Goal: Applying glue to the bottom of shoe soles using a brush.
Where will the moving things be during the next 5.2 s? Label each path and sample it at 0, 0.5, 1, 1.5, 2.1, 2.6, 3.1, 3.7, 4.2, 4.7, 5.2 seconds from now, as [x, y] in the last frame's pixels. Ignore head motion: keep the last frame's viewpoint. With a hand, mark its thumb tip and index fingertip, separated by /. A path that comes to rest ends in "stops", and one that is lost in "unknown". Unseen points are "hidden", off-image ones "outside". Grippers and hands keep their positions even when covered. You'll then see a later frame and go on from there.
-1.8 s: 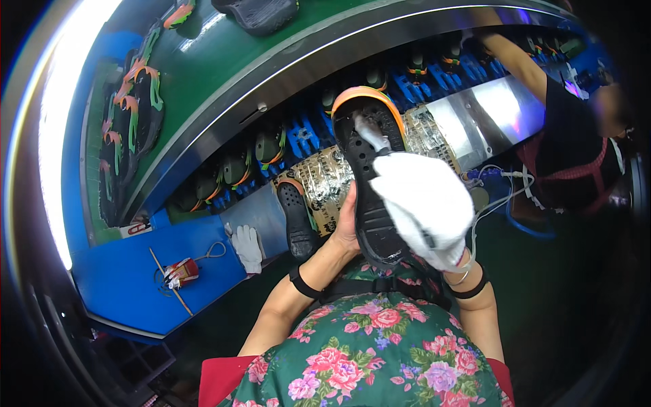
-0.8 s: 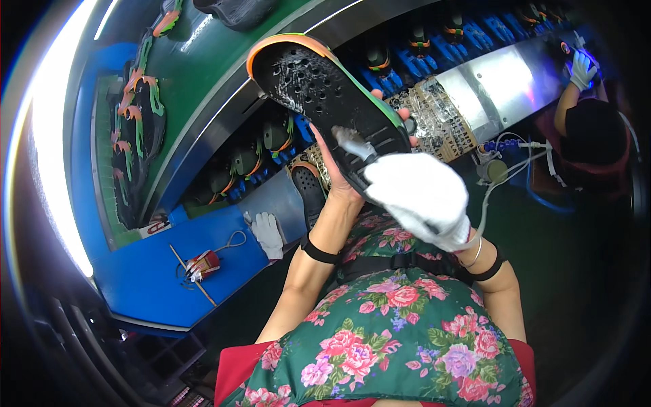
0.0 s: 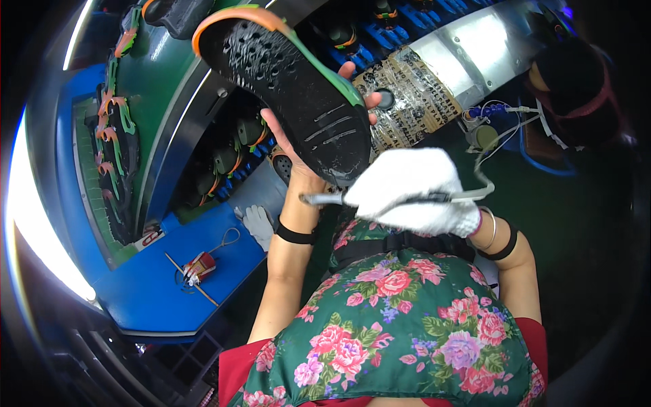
glue brush with feed tube: [341, 198] [353, 170] [359, 204] [388, 96] [429, 126] outside outside [393, 85] [396, 114] [411, 100] [448, 48]
black sole with orange-green trim: [295, 94] [346, 88] [356, 84] [369, 107] [359, 99] [443, 123] [401, 111] [152, 113] hidden hidden hidden
black sole with orange-green trim: [178, 13] [178, 13] [178, 13] [178, 13] [178, 13] [178, 13] [178, 13] [178, 13] outside outside [190, 44]
left hand: [251, 104]/[341, 64] [276, 91]/[364, 77] [301, 73]/[367, 69] [332, 100]/[376, 93] [324, 101]/[361, 95] [427, 128]/[428, 102] [377, 122]/[396, 110] [138, 143]/[155, 101] [186, 58]/[176, 51] [246, 2]/outside [142, 116]/[134, 116]
right hand: [374, 213]/[364, 208] [384, 204]/[368, 195] [385, 212]/[384, 207] [415, 144]/[390, 128] [460, 146]/[452, 133] [486, 24]/outside [504, 24]/[508, 8] [414, 105]/[408, 91] [408, 129]/[401, 117] [412, 113]/[411, 97] [468, 73]/[461, 48]

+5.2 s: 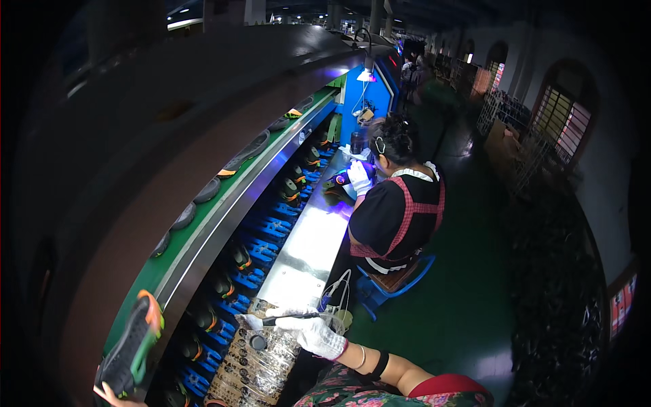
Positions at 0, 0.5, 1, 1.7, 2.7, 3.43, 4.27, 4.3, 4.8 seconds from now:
glue brush with feed tube: [264, 322] [224, 379] [225, 388] [204, 362] [215, 382] [229, 386] [244, 406] [244, 403] [249, 406]
black sole with orange-green trim: [130, 346] [243, 401] outside [232, 392] [228, 390] [225, 386] [204, 389] [203, 389] [198, 390]
left hand: [99, 374]/[91, 369] [197, 369]/[208, 363] [217, 401]/[244, 381] [222, 401]/[244, 369] [220, 397]/[240, 368] [210, 399]/[234, 370] [189, 406]/[222, 371] [188, 406]/[221, 372] [189, 405]/[217, 373]
right hand: [282, 329]/[271, 317] [241, 380]/[226, 367] [240, 388]/[231, 382] [236, 387]/[221, 382] [254, 399]/[233, 391] [260, 403]/[243, 401] outside outside outside

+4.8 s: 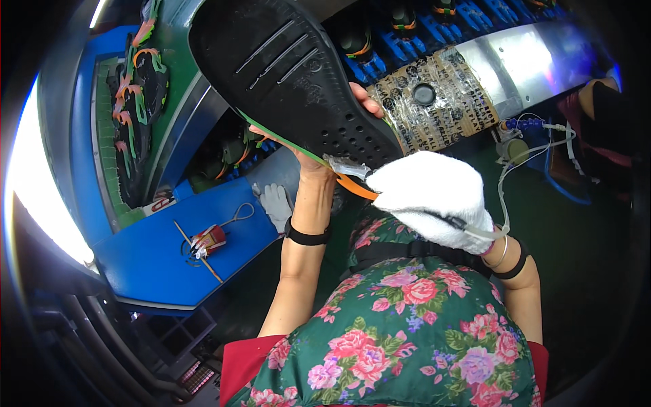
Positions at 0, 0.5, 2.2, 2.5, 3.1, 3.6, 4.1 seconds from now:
glue brush with feed tube: [366, 174] [376, 172] [385, 175] [386, 165] [389, 167] [408, 153] [405, 154]
black sole with orange-green trim: [293, 90] [287, 82] [318, 65] [345, 65] [412, 84] [386, 100] [383, 144]
left hand: [260, 128]/[351, 90] [282, 117]/[349, 81] [282, 90]/[363, 59] [253, 77]/[370, 38] [336, 61]/[404, 78] [343, 82]/[400, 91] [344, 137]/[387, 129]
right hand: [394, 209]/[380, 195] [402, 206]/[391, 194] [414, 195]/[409, 181] [411, 204]/[394, 195] [414, 202]/[397, 197] [434, 168]/[428, 157] [430, 181]/[420, 172]

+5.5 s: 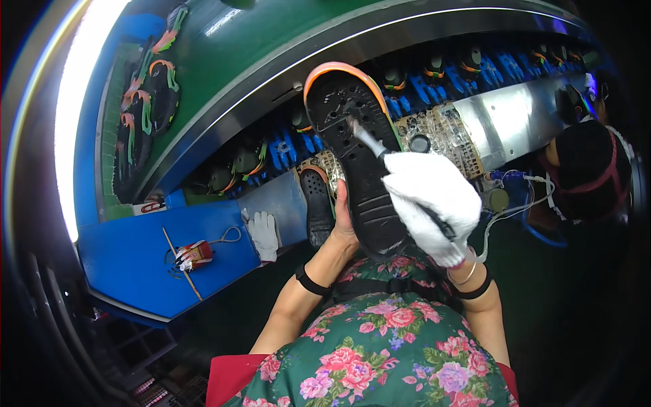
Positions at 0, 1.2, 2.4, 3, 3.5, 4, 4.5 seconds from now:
glue brush with feed tube: [380, 152] [359, 220] [379, 214] [381, 209] [439, 102] [388, 203] [427, 186]
black sole with orange-green trim: [361, 163] [352, 137] [398, 146] [392, 141] [398, 162] [349, 171] [349, 169]
left hand: [328, 178]/[380, 167] [299, 143]/[377, 117] [343, 138]/[383, 136] [348, 124]/[391, 129] [364, 145]/[412, 152] [329, 173]/[357, 170] [326, 147]/[319, 127]
right hand: [394, 199]/[386, 189] [382, 246]/[374, 240] [395, 252]/[381, 246] [398, 230]/[396, 226] [449, 129]/[442, 116] [410, 204]/[402, 190] [439, 188]/[437, 176]

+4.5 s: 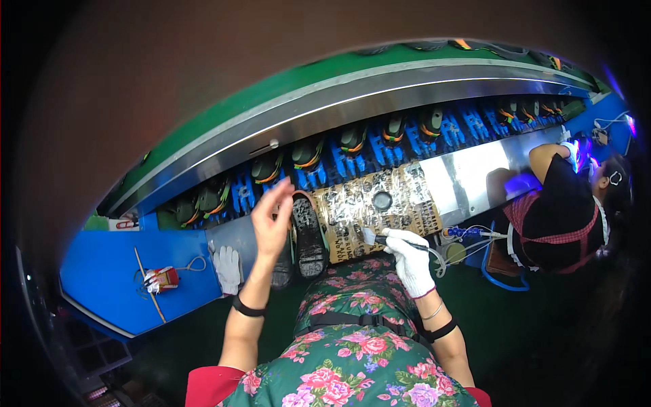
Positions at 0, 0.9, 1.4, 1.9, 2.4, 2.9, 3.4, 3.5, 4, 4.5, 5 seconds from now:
glue brush with feed tube: [378, 239] [408, 227] [346, 219] [353, 187] [341, 199] [316, 233] [316, 244] [312, 257] [326, 257] [330, 260] [335, 266]
black sole with orange-green trim: [371, 50] [257, 231] [338, 260] [343, 233] [340, 237] [324, 220] [320, 215] [314, 217] [306, 192] [283, 190] [275, 186]
left hand: [288, 200]/[283, 181] [185, 167]/[198, 160] [294, 225]/[357, 234] [289, 220]/[348, 212] [281, 220]/[339, 210] [282, 222]/[331, 206] [268, 208]/[340, 205] [266, 208]/[338, 204] [247, 199]/[333, 187] [224, 204]/[312, 176] [251, 205]/[317, 188]
right hand: [390, 241]/[389, 230] [419, 241]/[418, 240] [365, 236]/[362, 218] [363, 225]/[355, 210] [347, 242]/[338, 231] [337, 261]/[329, 249] [332, 275]/[317, 266] [337, 277]/[323, 267] [336, 289]/[327, 282] [344, 287]/[342, 282] [349, 286]/[347, 282]

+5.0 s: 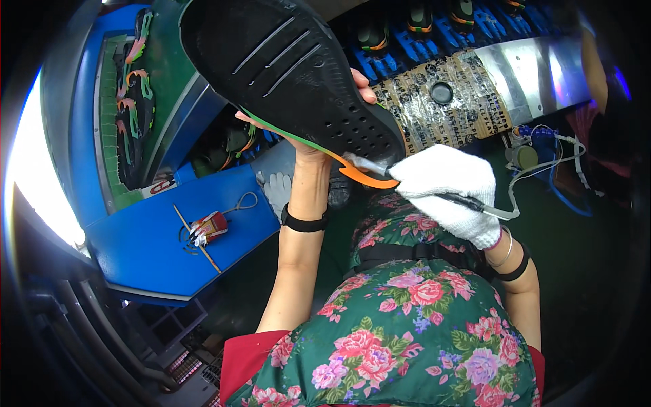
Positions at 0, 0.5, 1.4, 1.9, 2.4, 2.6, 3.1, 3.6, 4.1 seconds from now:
glue brush with feed tube: [387, 171] [389, 168] [403, 160] [385, 194] [390, 177] [384, 196] [422, 126] [423, 129] [416, 47]
black sole with orange-green trim: [293, 83] [289, 78] [305, 75] [352, 86] [406, 90] [413, 108] [400, 124] [390, 105] [417, 123]
left hand: [262, 111]/[346, 73] [269, 98]/[340, 64] [264, 94]/[350, 54] [273, 69]/[376, 48] [326, 55]/[415, 66] [363, 55]/[420, 86] [384, 117]/[411, 114] [312, 130]/[389, 105] [370, 142]/[422, 126]
right hand: [407, 198]/[404, 192] [411, 201]/[400, 189] [418, 193]/[414, 185] [414, 225]/[403, 216] [410, 214]/[396, 210] [412, 214]/[396, 209] [447, 145]/[442, 138] [443, 167]/[439, 158] [442, 129]/[415, 102]

